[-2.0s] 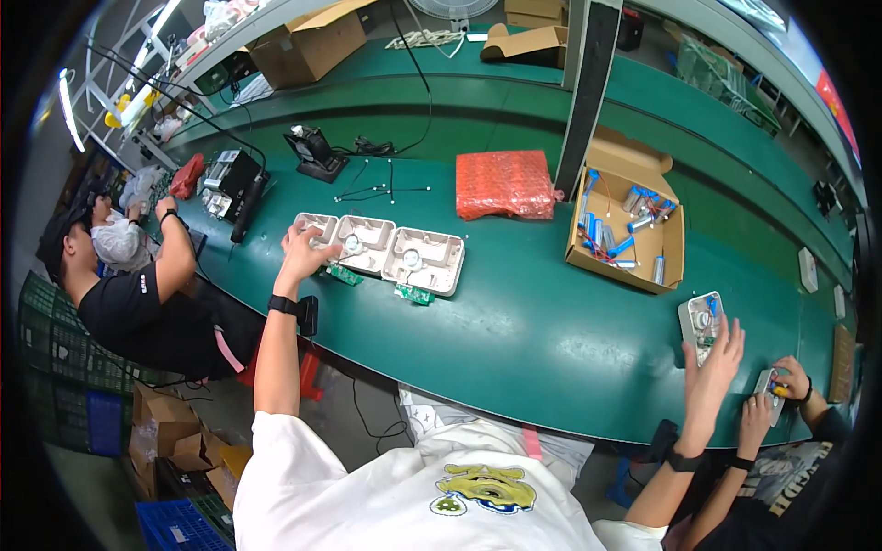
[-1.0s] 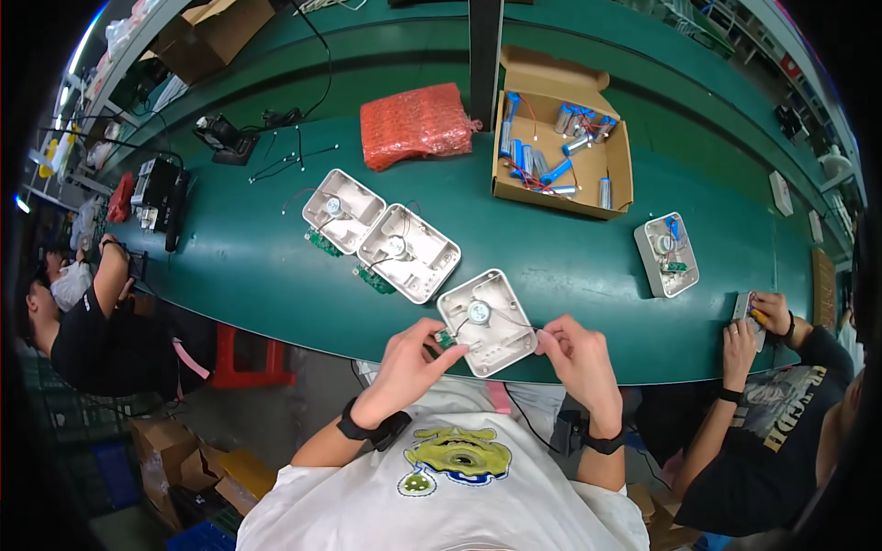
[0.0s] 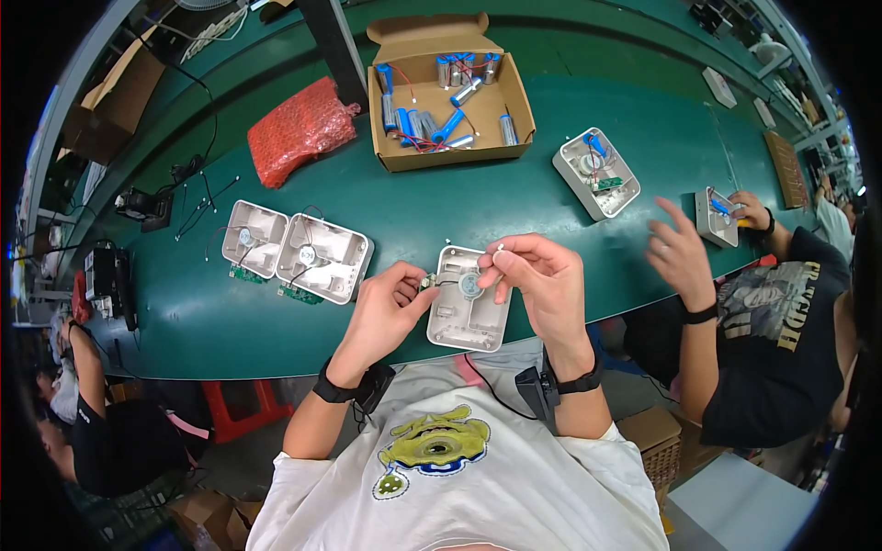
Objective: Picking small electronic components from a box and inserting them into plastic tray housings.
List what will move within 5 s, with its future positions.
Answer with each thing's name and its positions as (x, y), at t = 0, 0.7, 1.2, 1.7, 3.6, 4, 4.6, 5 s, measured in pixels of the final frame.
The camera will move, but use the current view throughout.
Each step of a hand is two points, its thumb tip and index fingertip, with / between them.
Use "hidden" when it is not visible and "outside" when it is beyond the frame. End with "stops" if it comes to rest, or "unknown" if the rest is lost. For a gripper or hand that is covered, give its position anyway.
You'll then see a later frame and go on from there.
left hand: (434, 295)/(422, 282) (440, 293)/(437, 272) (443, 297)/(437, 275) (438, 290)/(435, 272) (445, 292)/(443, 274) (444, 288)/(438, 270) (443, 293)/(439, 279) (448, 292)/(448, 276)
right hand: (499, 256)/(490, 248) (455, 282)/(462, 277) (459, 281)/(461, 278) (462, 274)/(461, 270) (511, 259)/(507, 248) (461, 285)/(457, 269) (463, 283)/(466, 278) (473, 278)/(474, 272)

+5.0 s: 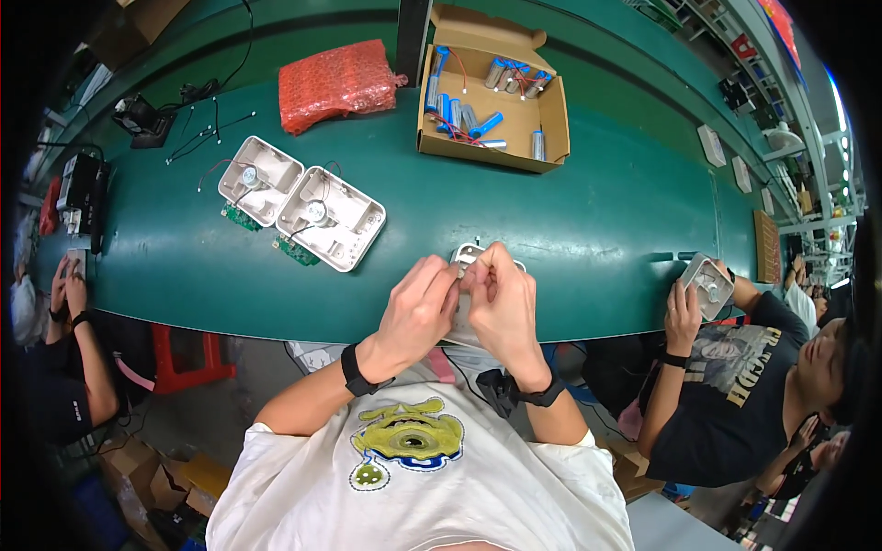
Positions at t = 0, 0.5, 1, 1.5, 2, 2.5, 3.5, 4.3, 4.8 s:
white plastic housing with speaker and circuit board: (475, 296) (485, 288) (563, 258) (600, 247) stops
white plastic housing with speaker and circuit board: (331, 219) (331, 219) (334, 217) (427, 258) (438, 266) (452, 272) (449, 272) (443, 277) (441, 277)
blue battery with wire lead: hidden (505, 270) (583, 235) (617, 230) stops
left hand: (451, 287)/(458, 271) (465, 295)/(466, 274) (369, 273)/(364, 260) (407, 316)/(407, 309) (399, 265)/(385, 242) (413, 263)/(403, 246) (419, 267)/(418, 246) (415, 278)/(419, 259) (415, 269)/(417, 251)
right hand: (477, 279)/(482, 273) (453, 336)/(496, 272) (551, 266)/(591, 217) (471, 251)/(484, 210) (502, 228)/(497, 217) (503, 245)/(502, 227) (439, 274)/(450, 250) (436, 266)/(458, 253) (447, 248)/(462, 227)

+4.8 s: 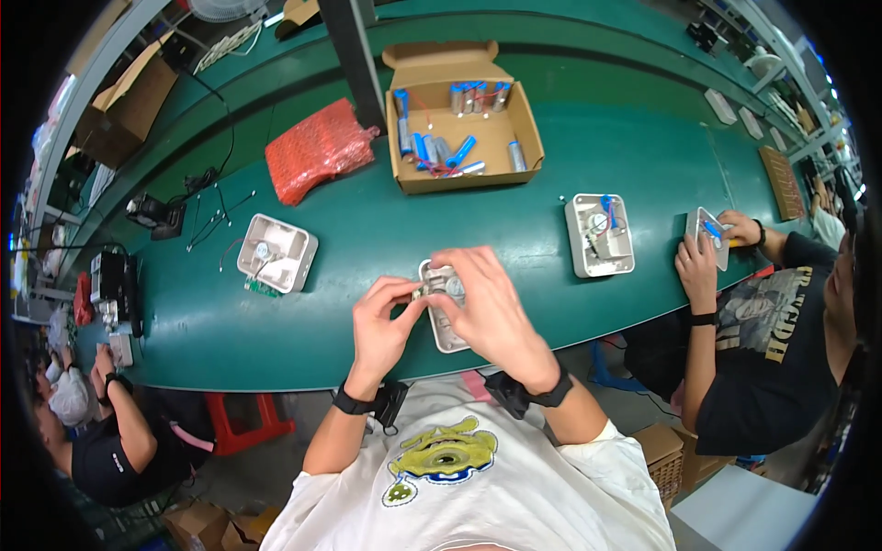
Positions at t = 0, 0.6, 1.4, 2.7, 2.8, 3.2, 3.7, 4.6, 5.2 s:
white plastic housing with speaker and circuit board: (451, 303) (460, 300) (460, 303) (464, 304) (465, 302) (462, 301) (460, 302) (455, 290) (611, 228)
blue battery with wire lead: hidden (434, 155) (493, 273) (486, 284) (482, 287) hidden hidden (473, 274) (626, 205)
left hand: (425, 302)/(422, 285) (422, 296)/(418, 281) (420, 295)/(417, 277) (423, 297)/(421, 279) (424, 295)/(422, 278) (425, 298)/(424, 280) (424, 296)/(424, 277) (450, 332)/(451, 316) (238, 282)/(219, 273)
right hand: (444, 277)/(450, 255) (459, 170)/(448, 168) (490, 244)/(486, 241) (480, 248)/(476, 245) (475, 256)/(471, 255) (442, 291)/(447, 292) (440, 288)/(443, 293) (456, 346)/(486, 277) (601, 244)/(631, 198)

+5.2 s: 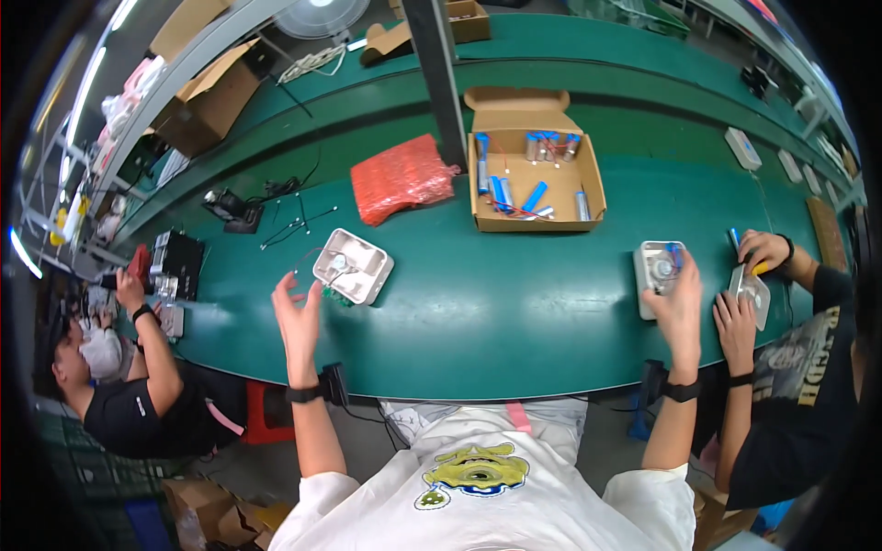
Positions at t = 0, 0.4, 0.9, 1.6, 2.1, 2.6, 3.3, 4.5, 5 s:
white plastic housing with speaker and circuit board: (353, 267) (382, 280) (525, 359) (529, 354) (527, 354) (520, 354) stops
blue battery with wire lead: hidden hidden hidden hidden hidden hidden hidden (554, 147) (553, 166)
left hand: (311, 285)/(293, 274) (355, 284)/(343, 265) (494, 342)/(507, 309) (482, 331)/(485, 321) (488, 337)/(490, 325) (492, 341)/(492, 330) (490, 345)/(491, 331) (484, 342)/(484, 328) (484, 342)/(483, 330)
right hand: (650, 293)/(680, 250) (638, 293)/(660, 257) (515, 317)/(516, 298) (542, 317)/(543, 307) (513, 350)/(512, 339) (513, 333)/(509, 323) (510, 335)/(521, 324) (572, 171)/(556, 164) (569, 158)/(560, 147)

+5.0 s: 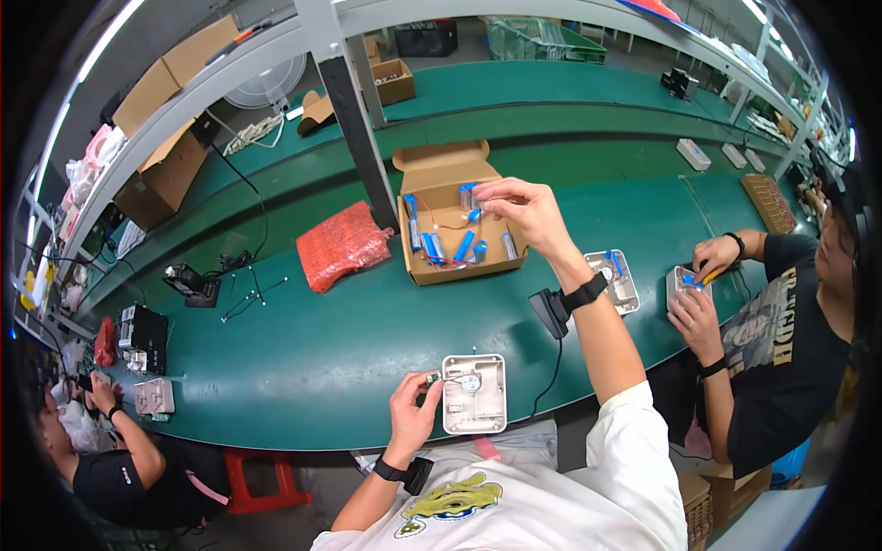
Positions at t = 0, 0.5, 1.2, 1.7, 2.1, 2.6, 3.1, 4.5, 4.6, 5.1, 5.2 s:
white plastic housing with speaker and circuit board: (473, 394) (475, 394) (485, 393) (463, 403) (467, 394) (471, 396) (476, 393) (570, 279) stops
white plastic housing with speaker and circuit board: (154, 397) (154, 397) (154, 397) (154, 397) (154, 397) (154, 397) (154, 397) (360, 356) (369, 359) (416, 394) (427, 394)
white plastic housing with speaker and circuit board: hidden hidden hidden hidden (249, 343) (249, 343) (249, 343) (289, 340) (296, 339) (357, 344) (357, 344)
blue battery with wire lead: (474, 215) (491, 377) hidden hidden hidden hidden hidden hidden hidden (583, 275) (583, 275)
left hand: (438, 386)/(436, 375) (442, 385)/(441, 373) (426, 380)/(425, 370) (418, 362)/(418, 354) (442, 374)/(439, 363) (447, 376)/(445, 361) (448, 372)/(447, 360) (323, 357)/(316, 346) (334, 360)/(327, 348) (389, 403)/(372, 391) (406, 403)/(388, 390)
right hand: (487, 205)/(478, 196) (494, 325)/(487, 312) (455, 346)/(445, 337) (445, 355)/(440, 347) (461, 370)/(464, 368) (462, 373)/(464, 372) (464, 373)/(466, 364) (452, 382)/(440, 348) (446, 382)/(433, 348) (477, 392)/(471, 381) (486, 383)/(481, 375)

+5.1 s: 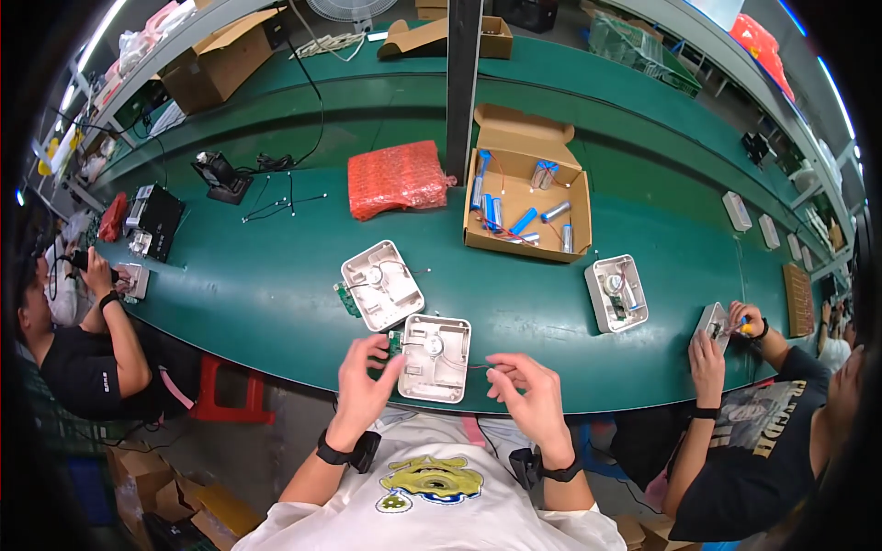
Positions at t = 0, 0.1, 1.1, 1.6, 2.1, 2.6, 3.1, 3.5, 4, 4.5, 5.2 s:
white plastic housing with speaker and circuit board: (434, 358) (449, 361) (534, 366) (531, 361) (528, 357) (523, 359) (521, 360) (521, 360) (524, 359) (520, 360) (519, 372)
left hand: (399, 357)/(385, 339) (414, 361)/(401, 342) (475, 360)/(466, 350) (475, 361)/(472, 345) (475, 362)/(473, 347) (476, 366)/(475, 351) (477, 367)/(479, 351) (478, 367)/(480, 351) (479, 368)/(482, 352) (476, 366)/(481, 349) (469, 359)/(469, 344)
right hand: (495, 375)/(492, 362) (507, 369)/(505, 360) (533, 351)/(533, 336) (525, 362)/(530, 344) (506, 380)/(516, 354) (501, 362)/(507, 353) (496, 362)/(506, 348) (499, 361)/(507, 347) (498, 362)/(508, 350) (495, 357)/(513, 346) (557, 230)/(548, 221)

